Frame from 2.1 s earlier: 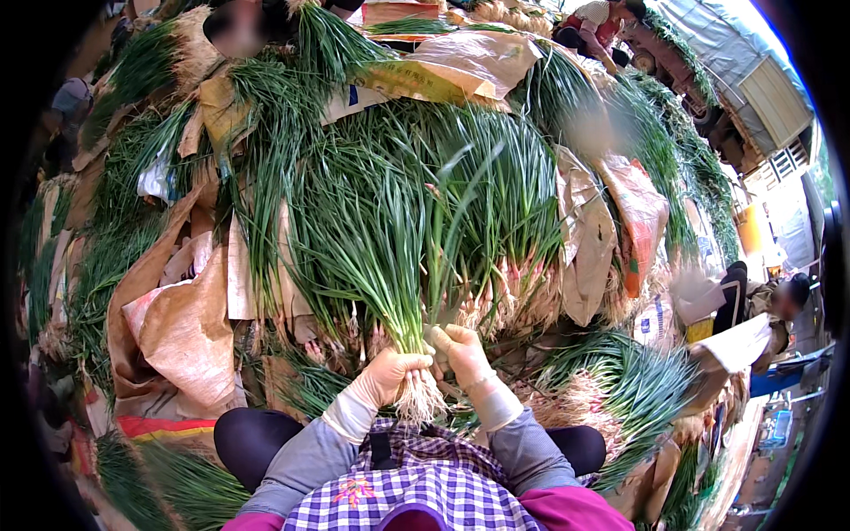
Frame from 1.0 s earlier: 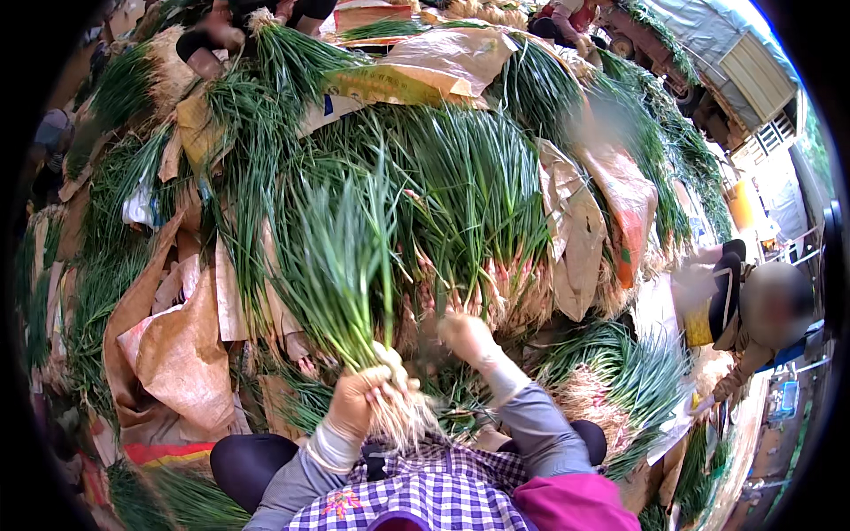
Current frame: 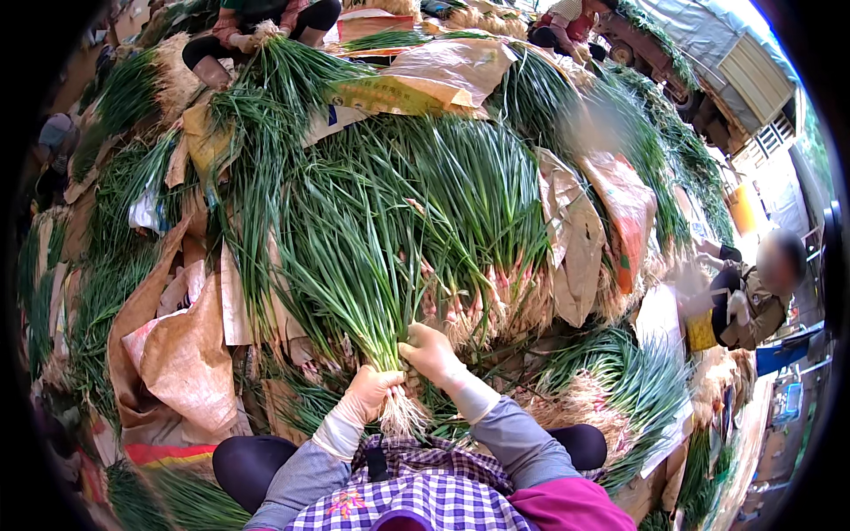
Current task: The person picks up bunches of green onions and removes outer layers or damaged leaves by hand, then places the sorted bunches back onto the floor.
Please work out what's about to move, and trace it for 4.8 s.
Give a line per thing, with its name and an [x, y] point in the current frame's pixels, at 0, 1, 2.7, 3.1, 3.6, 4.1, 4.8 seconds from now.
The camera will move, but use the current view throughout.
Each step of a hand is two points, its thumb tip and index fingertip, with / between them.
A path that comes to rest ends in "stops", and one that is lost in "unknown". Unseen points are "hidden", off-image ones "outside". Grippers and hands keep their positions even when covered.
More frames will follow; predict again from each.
large bunch of green onions: [369, 305] [221, 296] [365, 343] [364, 329] [332, 309] [343, 304] [360, 305]
left hand: [401, 375]/[405, 370] [279, 352]/[267, 322] [394, 389]/[401, 393] [392, 380]/[397, 387] [381, 373]/[383, 351] [390, 360]/[389, 343] [408, 368]/[410, 354]
right hand: [400, 342]/[405, 339] [409, 213]/[409, 211] [398, 369]/[398, 376] [395, 373]/[407, 378] [485, 317]/[488, 320] [514, 240]/[517, 231] [490, 234]/[496, 226]

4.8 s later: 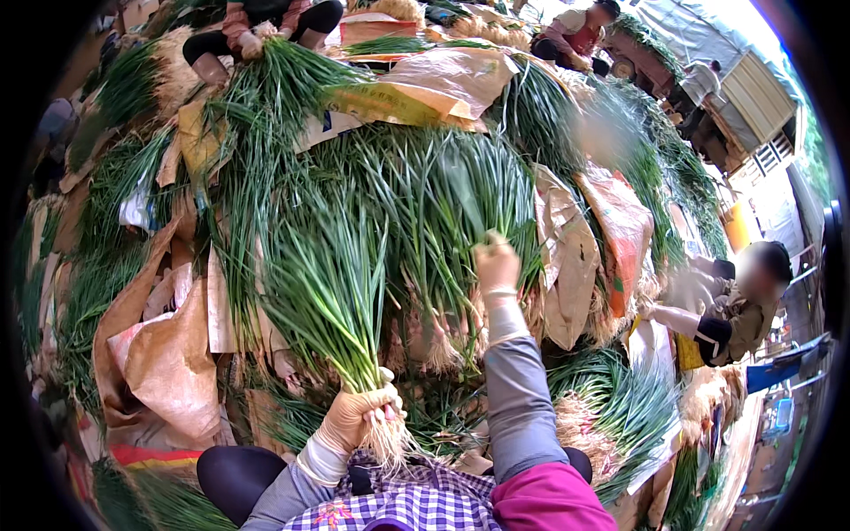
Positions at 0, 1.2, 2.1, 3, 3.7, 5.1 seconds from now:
large bunch of green onions: [343, 325] [347, 306] [360, 327] [346, 326] [343, 331] [354, 333]
single green onion: hidden hidden hidden [416, 292] [387, 288] hidden
left hand: [390, 392]/[393, 377] [389, 389]/[399, 362] [393, 392]/[399, 382] [399, 395]/[408, 384] [387, 391]/[391, 374] [401, 397]/[407, 389]
right hand: [481, 253]/[488, 244] [501, 281]/[508, 279] [427, 339]/[428, 349] [415, 354]/[418, 357] [389, 337]/[387, 345] [408, 358]/[409, 360]

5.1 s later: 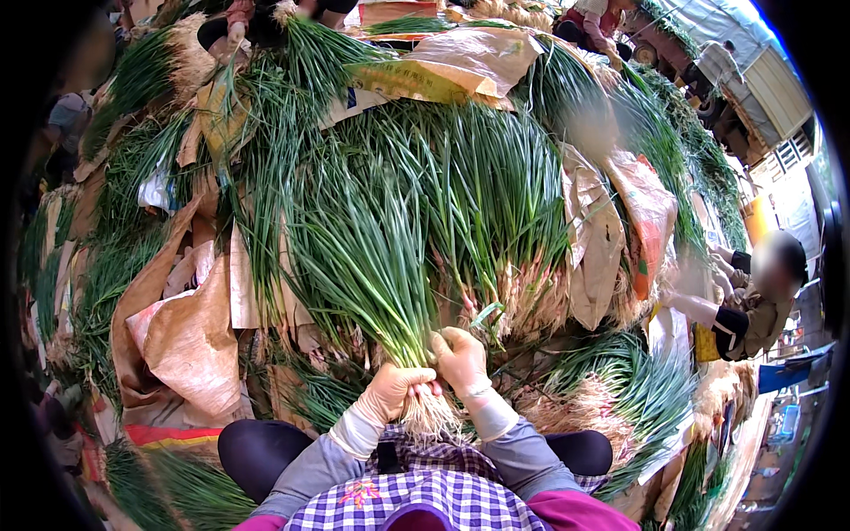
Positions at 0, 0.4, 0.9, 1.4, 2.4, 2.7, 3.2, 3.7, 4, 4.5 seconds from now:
large bunch of green onions: [385, 305] [373, 307] [377, 305] [363, 296] [376, 304] [377, 313] [374, 315] [365, 293] [378, 295] [384, 300]
single green onion: hidden hidden hidden hidden hidden hidden hidden hidden [526, 220] [462, 269]
left hand: [430, 371]/[436, 364] [411, 367]/[421, 351] [390, 373]/[394, 348] [401, 358]/[401, 336] [420, 362]/[427, 352] [420, 364]/[427, 354] [408, 376]/[418, 365] [408, 370]/[412, 354] [414, 357]/[422, 340] [422, 364]/[428, 350]
right hand: [438, 332]/[438, 335] [468, 316]/[467, 319] [439, 315]/[443, 320] [484, 265]/[496, 254] [486, 301]/[481, 305] [451, 335]/[455, 332] [422, 332]/[422, 335] [475, 309]/[479, 310] [513, 237]/[513, 238] [453, 325]/[444, 326]

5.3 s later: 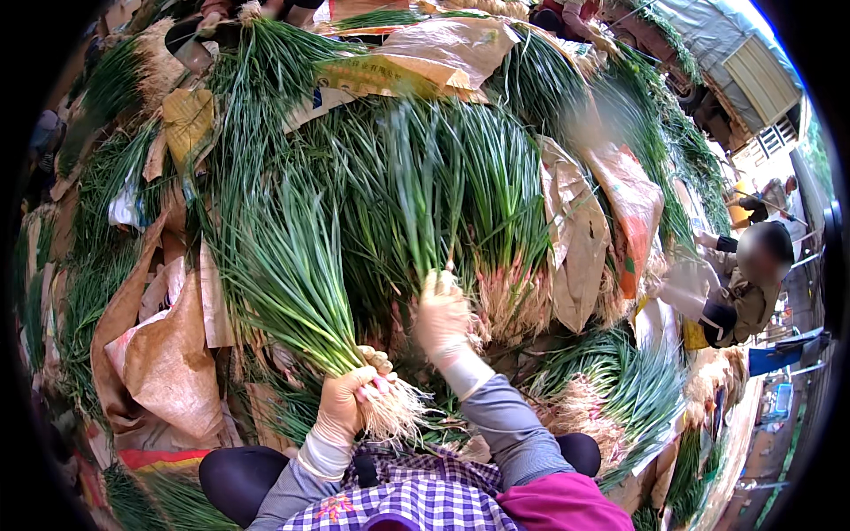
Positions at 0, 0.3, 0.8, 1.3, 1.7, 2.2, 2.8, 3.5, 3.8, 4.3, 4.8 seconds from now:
large bunch of green onions: [313, 319] [313, 321] [299, 321] [309, 326] [318, 313] [369, 326] [363, 329] [342, 310] [346, 313] [362, 314] [375, 324]
small handful of green onions: [425, 239] [426, 250] [432, 257] [432, 257] [432, 257] [432, 257] [432, 257] hidden hidden hidden hidden
small handful of green onions: hidden hidden hidden hidden hidden hidden hidden [574, 205] [507, 224] [471, 241] hidden
left hand: [372, 376]/[369, 355] [370, 378]/[368, 356] [368, 393]/[368, 367] [369, 386]/[367, 359] [380, 404]/[386, 369] [410, 397]/[424, 380] [403, 405]/[411, 384] [387, 410]/[388, 384] [391, 386]/[403, 367] [394, 379]/[407, 364] [407, 407]/[418, 390]
right hand: [438, 296]/[439, 273] [409, 311]/[415, 292] [478, 250]/[478, 247] [505, 258]/[499, 257] [526, 257]/[526, 253] [438, 355]/[440, 351] [470, 340]/[466, 336] [577, 240]/[587, 231] [515, 272]/[531, 243] [485, 284]/[493, 282] [467, 311]/[464, 316]

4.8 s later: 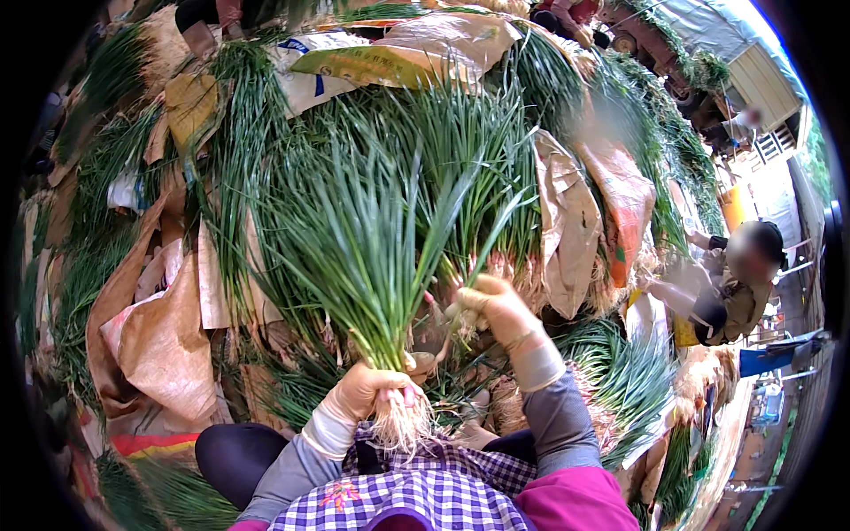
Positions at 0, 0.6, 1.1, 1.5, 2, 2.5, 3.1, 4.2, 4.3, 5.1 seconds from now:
large bunch of green onions: [372, 299] [348, 304] [327, 292] [346, 285] [356, 290] [349, 286] [341, 289] [353, 296] [349, 296] [364, 293]
single green onion: [474, 272] [392, 292] hidden hidden hidden hidden hidden hidden hidden hidden
left hand: [402, 381]/[413, 365] [366, 387]/[373, 363] [360, 365]/[364, 336] [366, 358]/[386, 329] [375, 357]/[389, 319] [380, 360]/[397, 320] [376, 362]/[390, 325] [375, 378]/[387, 351] [373, 377]/[387, 344] [398, 371]/[411, 354]
right hand: [461, 288]/[458, 294] [451, 334]/[451, 328] [502, 251]/[500, 251] [472, 251]/[482, 247] [534, 259]/[538, 259] [515, 234]/[520, 229] [500, 220]/[506, 211] [429, 300]/[433, 301] [432, 301]/[437, 301] [421, 317]/[428, 322]

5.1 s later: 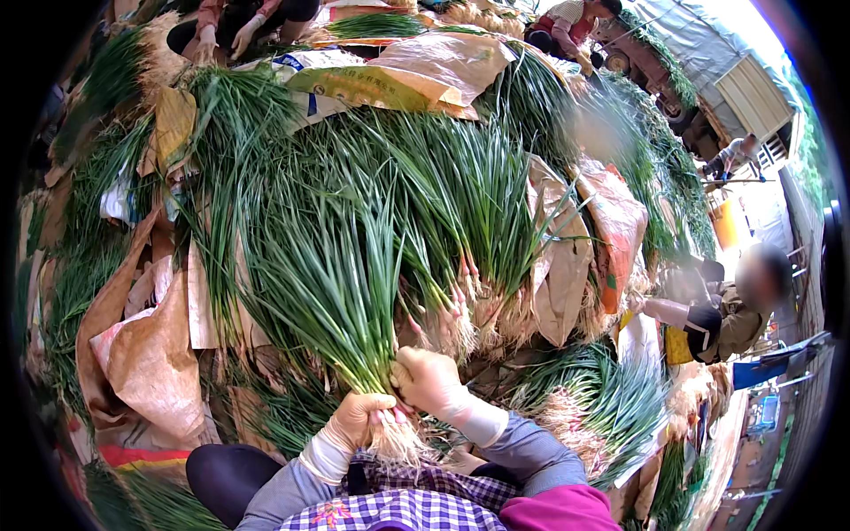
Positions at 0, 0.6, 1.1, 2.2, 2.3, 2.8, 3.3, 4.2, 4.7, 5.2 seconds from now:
large bunch of green onions: [348, 325] [319, 315] [317, 329] [312, 321] [316, 327] [328, 325] [351, 339] [327, 324] [343, 325] [344, 331]
left hand: [382, 404]/[395, 386] [355, 417]/[368, 383] [352, 412]/[372, 364] [357, 397]/[366, 372] [361, 390]/[371, 368] [357, 397]/[377, 361] [384, 407]/[399, 394] [363, 413]/[379, 364] [372, 406]/[385, 362] [376, 403]/[393, 384]
right hand: [405, 350]/[412, 354] [486, 213]/[486, 211] [504, 210]/[502, 204] [443, 320]/[447, 322] [453, 261]/[457, 263] [473, 301]/[464, 296] [396, 370]/[403, 369] [543, 253]/[548, 251] [494, 260]/[502, 256] [529, 268]/[535, 261]

